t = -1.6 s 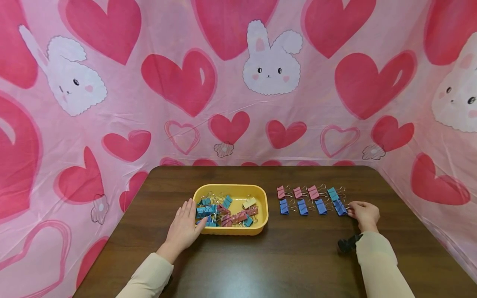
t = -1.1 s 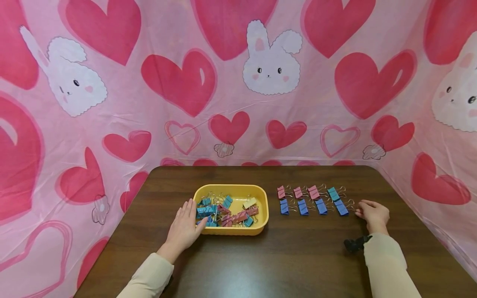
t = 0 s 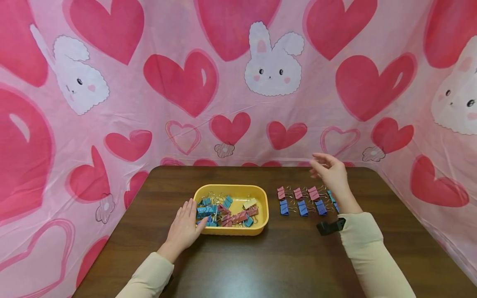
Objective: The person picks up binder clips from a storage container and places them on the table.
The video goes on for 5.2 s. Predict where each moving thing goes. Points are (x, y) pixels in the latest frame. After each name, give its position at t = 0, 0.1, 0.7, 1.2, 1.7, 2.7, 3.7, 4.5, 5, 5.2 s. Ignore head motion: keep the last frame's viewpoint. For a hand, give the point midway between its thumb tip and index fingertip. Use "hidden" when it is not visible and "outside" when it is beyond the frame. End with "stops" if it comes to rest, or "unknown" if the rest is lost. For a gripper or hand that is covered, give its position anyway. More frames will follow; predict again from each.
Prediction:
yellow binder clip: (250, 203) (250, 203) (250, 203) (250, 203) (248, 204) (248, 205) (261, 189) (284, 208) (287, 222) (289, 222)
right hand: (312, 158) (302, 158) (262, 172) (252, 186) (248, 194) (249, 198) (269, 184) (298, 205) (300, 218) (300, 220)

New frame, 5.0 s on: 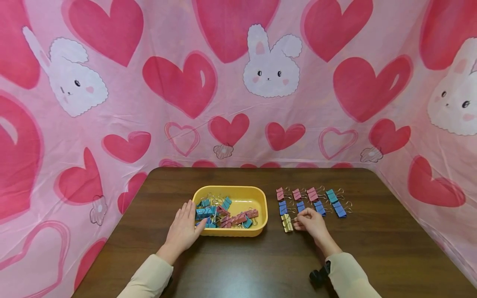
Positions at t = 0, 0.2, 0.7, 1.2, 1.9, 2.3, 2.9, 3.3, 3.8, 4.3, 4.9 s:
pink binder clip: (226, 222) (226, 222) (226, 222) (226, 222) (226, 222) (226, 222) (226, 222) (226, 222) (227, 221) (230, 220) (235, 208)
right hand: (299, 218) (299, 221) (296, 223) (300, 220) (288, 192) (263, 191) (235, 210) (230, 219) (229, 220) (236, 214) (246, 204)

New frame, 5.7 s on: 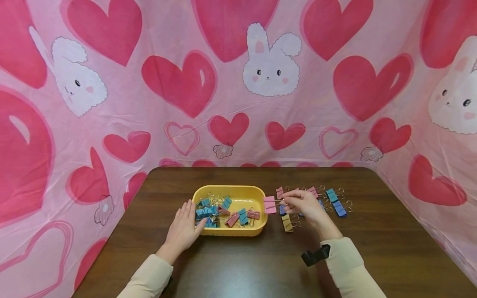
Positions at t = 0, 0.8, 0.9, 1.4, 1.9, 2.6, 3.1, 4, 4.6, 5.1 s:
pink binder clip: (270, 204) (306, 217) (306, 219) (307, 224) stops
right hand: (283, 200) (320, 212) (320, 214) (319, 219) (323, 210) (292, 177) (259, 183) (233, 215) (232, 218) (240, 213)

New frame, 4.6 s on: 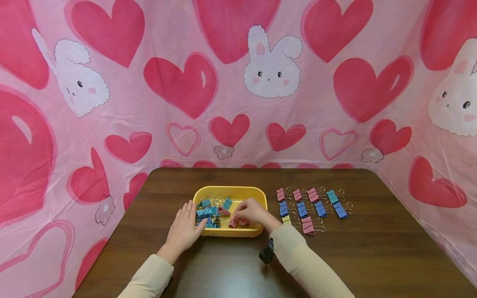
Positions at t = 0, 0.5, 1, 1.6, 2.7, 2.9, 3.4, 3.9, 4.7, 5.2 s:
pink binder clip: (233, 222) (235, 210) (246, 201) (279, 198) (329, 218) (329, 222) stops
right hand: (233, 219) (240, 213) (256, 199) (290, 194) (342, 214) (343, 218) (342, 221) (345, 214) (320, 177) (283, 176)

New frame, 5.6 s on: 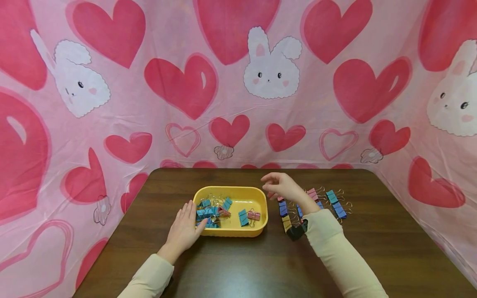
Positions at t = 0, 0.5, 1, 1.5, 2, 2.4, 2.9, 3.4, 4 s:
teal binder clip: (244, 218) (244, 218) (244, 218) (243, 219) (233, 222) (234, 217) (245, 206) (264, 198) (294, 194)
right hand: (263, 186) (253, 201) (250, 207) (246, 214) (240, 218) (242, 210) (255, 199) (276, 191) (306, 188)

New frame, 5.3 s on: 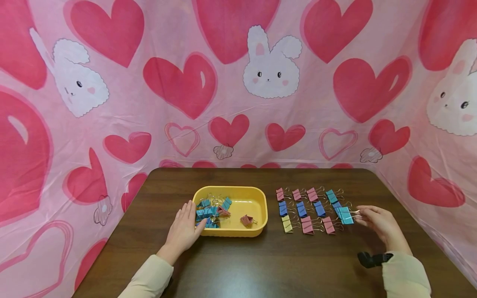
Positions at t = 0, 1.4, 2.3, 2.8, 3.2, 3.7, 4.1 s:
teal binder clip: (345, 215) (349, 226) stops
right hand: (361, 210) (368, 207) (303, 177) (268, 188) (253, 204) (245, 217) (242, 223)

